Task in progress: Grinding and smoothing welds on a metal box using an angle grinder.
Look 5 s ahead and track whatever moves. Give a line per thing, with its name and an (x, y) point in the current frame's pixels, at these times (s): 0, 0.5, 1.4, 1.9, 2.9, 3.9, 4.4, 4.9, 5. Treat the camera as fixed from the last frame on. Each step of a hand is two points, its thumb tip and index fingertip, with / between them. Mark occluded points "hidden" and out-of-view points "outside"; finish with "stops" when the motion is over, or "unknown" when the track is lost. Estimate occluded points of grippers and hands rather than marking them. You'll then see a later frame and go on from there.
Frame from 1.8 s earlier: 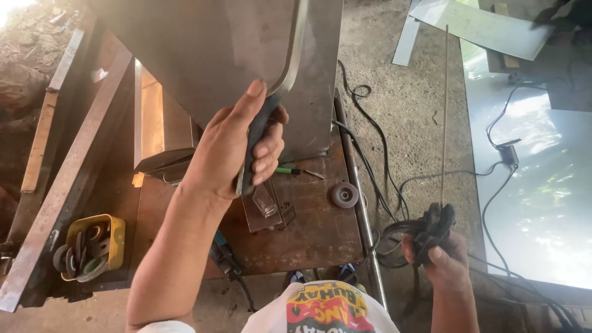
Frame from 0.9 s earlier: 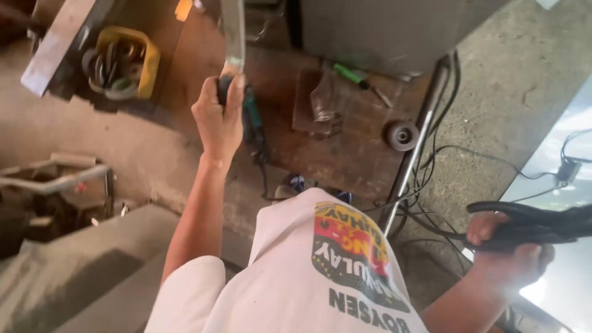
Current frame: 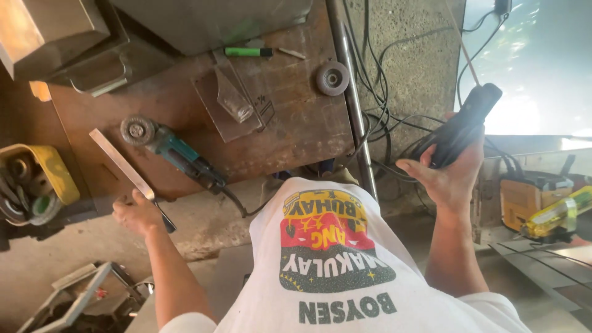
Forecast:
bent flat metal bar tool with black handle: (132, 178) (118, 231) stops
black welding electrode holder with rod: (461, 128) (533, 167) outside (581, 140) (571, 84) (586, 167) (546, 112) (544, 97) (550, 103)
left hand: (140, 190)/(130, 197) (362, 184)/(362, 154) (522, 185)/(558, 140) (512, 175)/(542, 130) unknown
right hand: (401, 161)/(449, 121) (428, 194)/(498, 158) (438, 168)/outside (434, 152)/(589, 84) (499, 140)/(562, 36) (482, 181)/(579, 138) (485, 138)/(534, 92) (489, 134)/(525, 81) (494, 155)/(524, 83)

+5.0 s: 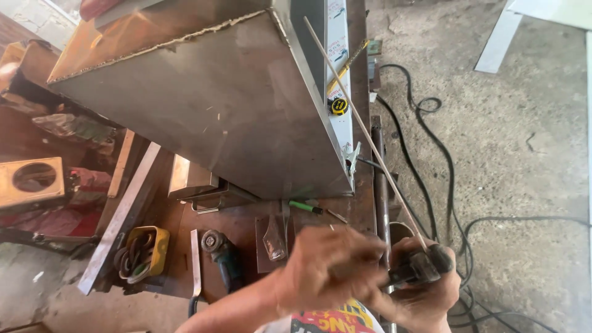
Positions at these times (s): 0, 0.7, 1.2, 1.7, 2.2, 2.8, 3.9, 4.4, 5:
black welding electrode holder with rod: (423, 266) (356, 289) (355, 294) (360, 295) (391, 259) (413, 261) (336, 279) (331, 278) (324, 281)
left hand: (379, 275)/(384, 250) (310, 301)/(309, 286) (312, 306)/(310, 289) (317, 308)/(315, 290) (310, 286)/(305, 272) (311, 264)/(315, 258) (289, 280)/(291, 270) (288, 280)/(289, 268) (283, 283)/(284, 271)
right hand: (365, 289)/(409, 245) (320, 285)/(369, 267) (314, 294)/(371, 270) (317, 293)/(372, 272) (406, 291)/(383, 243) (356, 276)/(393, 241) (308, 265)/(344, 261) (298, 268)/(344, 260) (294, 271)/(349, 262)

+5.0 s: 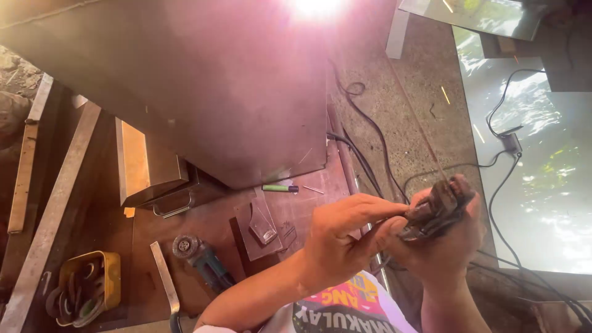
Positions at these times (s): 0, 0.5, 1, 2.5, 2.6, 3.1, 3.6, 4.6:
black welding electrode holder with rod: (437, 209) (424, 212) (422, 209) (429, 217) stops
left hand: (400, 224)/(404, 208) (391, 231)/(390, 215) (388, 228)/(387, 213) (398, 234)/(394, 218) (399, 235)/(396, 219) (398, 235)/(395, 219) (398, 234)/(395, 217) (395, 232)/(392, 215)
right hand: (384, 220)/(433, 195) (369, 231)/(418, 196) (369, 226)/(414, 195) (374, 234)/(419, 204) (375, 234)/(418, 205) (378, 230)/(417, 207) (382, 228)/(418, 207) (379, 229)/(425, 200)

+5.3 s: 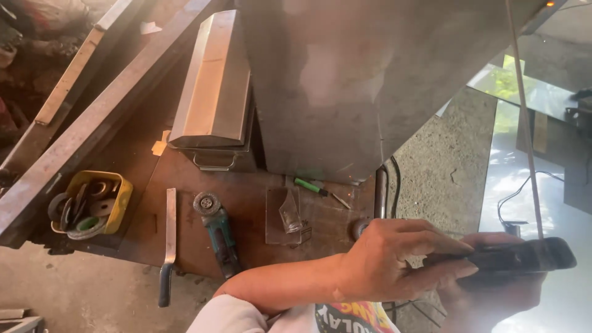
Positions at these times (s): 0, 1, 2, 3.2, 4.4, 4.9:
black welding electrode holder with rod: (504, 260) (408, 219) (407, 218) (408, 221) (407, 223) (400, 216)
left hand: (463, 274)/(459, 255) (357, 224)/(360, 206) (357, 220)/(359, 203) (354, 225)/(357, 206) (358, 228)/(359, 209) (352, 224)/(352, 207)
right hand: (444, 254)/(499, 240) (366, 214)/(412, 205) (371, 212)/(411, 212) (368, 218)/(410, 211) (360, 224)/(408, 212) (354, 213)/(406, 202)

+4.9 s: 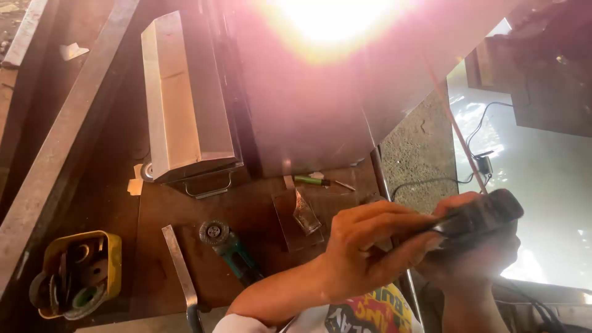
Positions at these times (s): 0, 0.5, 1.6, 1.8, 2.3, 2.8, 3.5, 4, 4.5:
black welding electrode holder with rod: (476, 220) (459, 210) (426, 193) (433, 196) (436, 196) (481, 226) (559, 306) (478, 283) (462, 256)
left hand: (432, 243)/(426, 224) (413, 239)/(404, 217) (383, 220)/(375, 200) (389, 224)/(381, 203) (390, 222)/(383, 206) (389, 234)/(385, 214) (349, 210)/(343, 217) (311, 233)/(305, 242) (305, 239)/(300, 245)
right hand: (413, 223)/(461, 198) (397, 228)/(443, 192) (373, 212)/(428, 177) (372, 217)/(418, 177) (420, 194)/(447, 179) (435, 237)/(461, 193) (530, 291)/(565, 289) (454, 276)/(474, 281) (461, 238)/(460, 245)

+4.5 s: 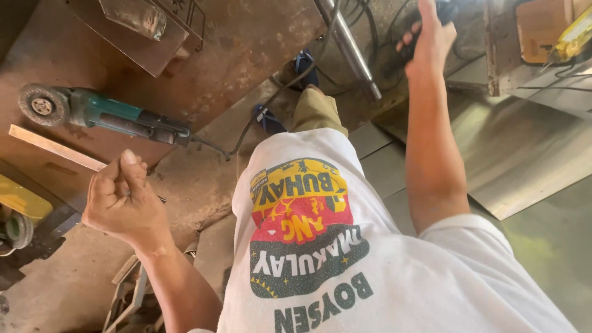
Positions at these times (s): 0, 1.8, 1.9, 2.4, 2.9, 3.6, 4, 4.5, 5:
black welding electrode holder with rod: (427, 28) hidden hidden hidden hidden hidden outside stops
teal angle grinder: (106, 114) (106, 114) (106, 114) (106, 114) (106, 114) (106, 114) (106, 114) (84, 102) (217, 30)
left hand: (127, 153)/(134, 159) (288, 104)/(282, 106) (310, 97)/(304, 99) (341, 127)/(331, 127) (318, 168)/(312, 171) (305, 133)/(295, 137) (149, 111)/(136, 120) (111, 107)/(100, 127) (187, 116)/(166, 74)

